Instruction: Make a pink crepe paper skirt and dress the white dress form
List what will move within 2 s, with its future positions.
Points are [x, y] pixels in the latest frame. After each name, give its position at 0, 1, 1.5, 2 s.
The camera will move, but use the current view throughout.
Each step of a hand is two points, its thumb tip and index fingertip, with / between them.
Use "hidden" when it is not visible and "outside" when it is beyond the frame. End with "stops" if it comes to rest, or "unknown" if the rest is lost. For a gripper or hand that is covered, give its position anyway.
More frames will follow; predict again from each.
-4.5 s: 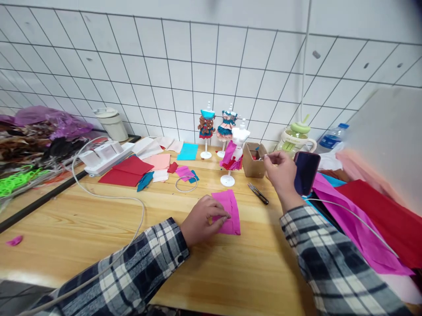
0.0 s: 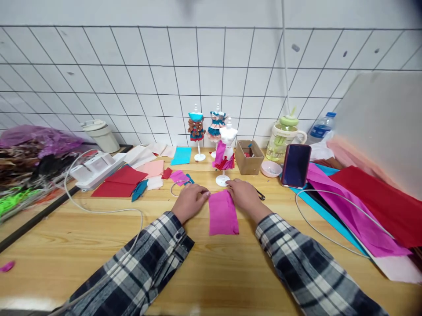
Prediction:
pink crepe paper piece: [223, 213] [215, 233] [216, 230] [224, 220]
left hand: [209, 192]/[208, 194] [219, 185]/[217, 186] [220, 181]/[220, 174] [217, 172]/[221, 168]
right hand: [230, 188]/[227, 186] [224, 206]/[221, 201] [224, 204]/[223, 203] [222, 207]/[218, 206]

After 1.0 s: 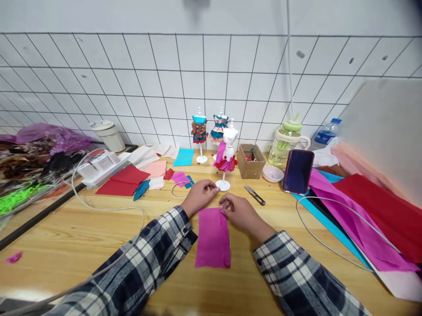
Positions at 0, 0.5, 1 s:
pink crepe paper piece: [213, 237] [213, 234] [223, 224]
left hand: [219, 188]/[217, 190] [221, 184]/[220, 178] [218, 175]/[222, 171]

